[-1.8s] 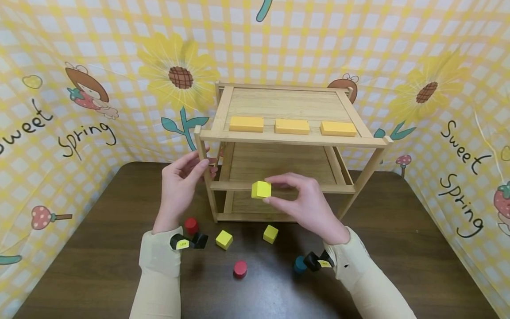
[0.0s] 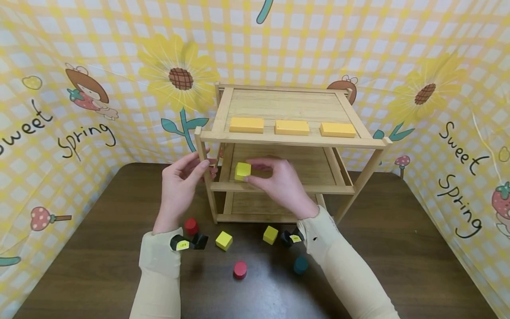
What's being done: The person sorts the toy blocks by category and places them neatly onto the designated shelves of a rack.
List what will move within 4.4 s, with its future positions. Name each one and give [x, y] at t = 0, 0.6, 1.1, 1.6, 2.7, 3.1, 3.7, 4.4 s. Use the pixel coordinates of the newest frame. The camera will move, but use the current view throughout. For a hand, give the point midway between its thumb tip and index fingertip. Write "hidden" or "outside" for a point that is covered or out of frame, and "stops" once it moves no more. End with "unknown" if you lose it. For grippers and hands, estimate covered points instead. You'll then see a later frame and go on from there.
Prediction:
right hand: [238, 171] [235, 172] [235, 171] [236, 171] [249, 170] [258, 178] [262, 200] [260, 220]

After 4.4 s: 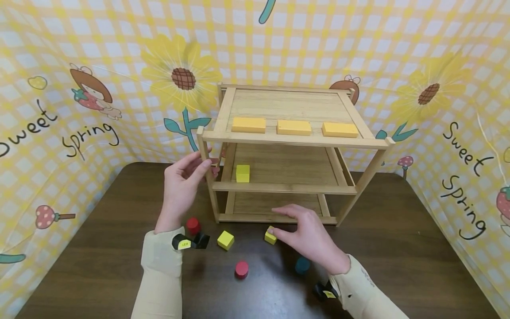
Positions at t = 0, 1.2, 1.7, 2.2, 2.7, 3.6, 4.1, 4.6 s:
right hand: [261, 219] [263, 228] [264, 229] [265, 234] [264, 235] [265, 230] [265, 229] [265, 226]

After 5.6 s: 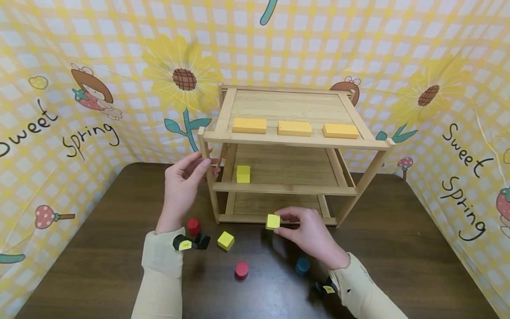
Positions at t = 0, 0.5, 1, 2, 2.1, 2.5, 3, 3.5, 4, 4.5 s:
yellow cube: [273, 222] [273, 219] [272, 215] [272, 209] [272, 208] [273, 206] [274, 202] [275, 197] [275, 190] [277, 185]
right hand: [266, 221] [266, 218] [266, 215] [266, 209] [266, 209] [268, 206] [269, 203] [271, 199] [271, 191] [272, 186]

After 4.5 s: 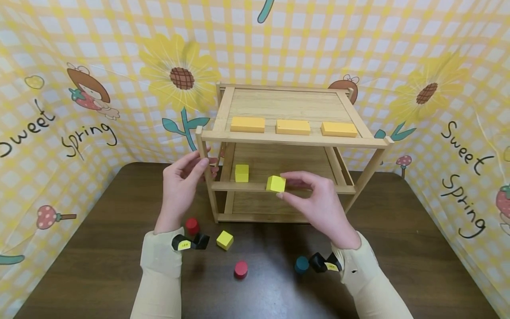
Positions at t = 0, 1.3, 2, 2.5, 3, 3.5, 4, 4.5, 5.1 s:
yellow cube: [276, 184] [277, 174] stops
right hand: [271, 185] [273, 174] [271, 173] [270, 172] [270, 172] [270, 171] [273, 170] [274, 171] [270, 177]

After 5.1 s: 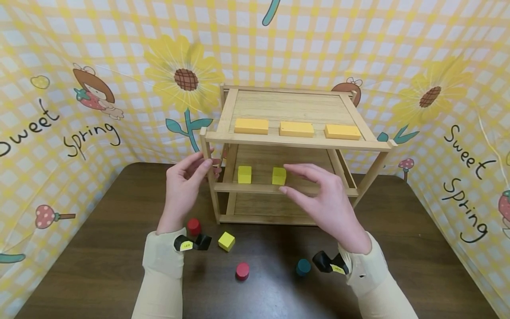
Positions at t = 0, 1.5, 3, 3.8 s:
right hand: [273, 178] [236, 206] [221, 233] [219, 239]

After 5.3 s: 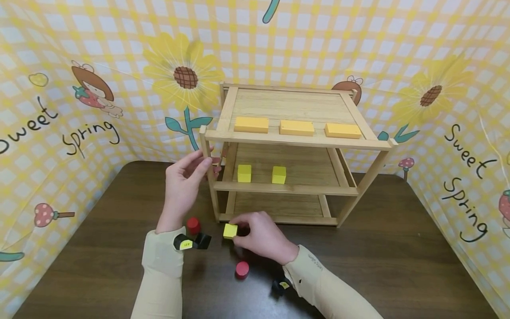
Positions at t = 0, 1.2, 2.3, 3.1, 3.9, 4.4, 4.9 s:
yellow cube: [230, 231] [250, 214] [277, 194] [304, 179] [322, 173] stops
right hand: [224, 229] [244, 214] [272, 194] [300, 180] [318, 174] stops

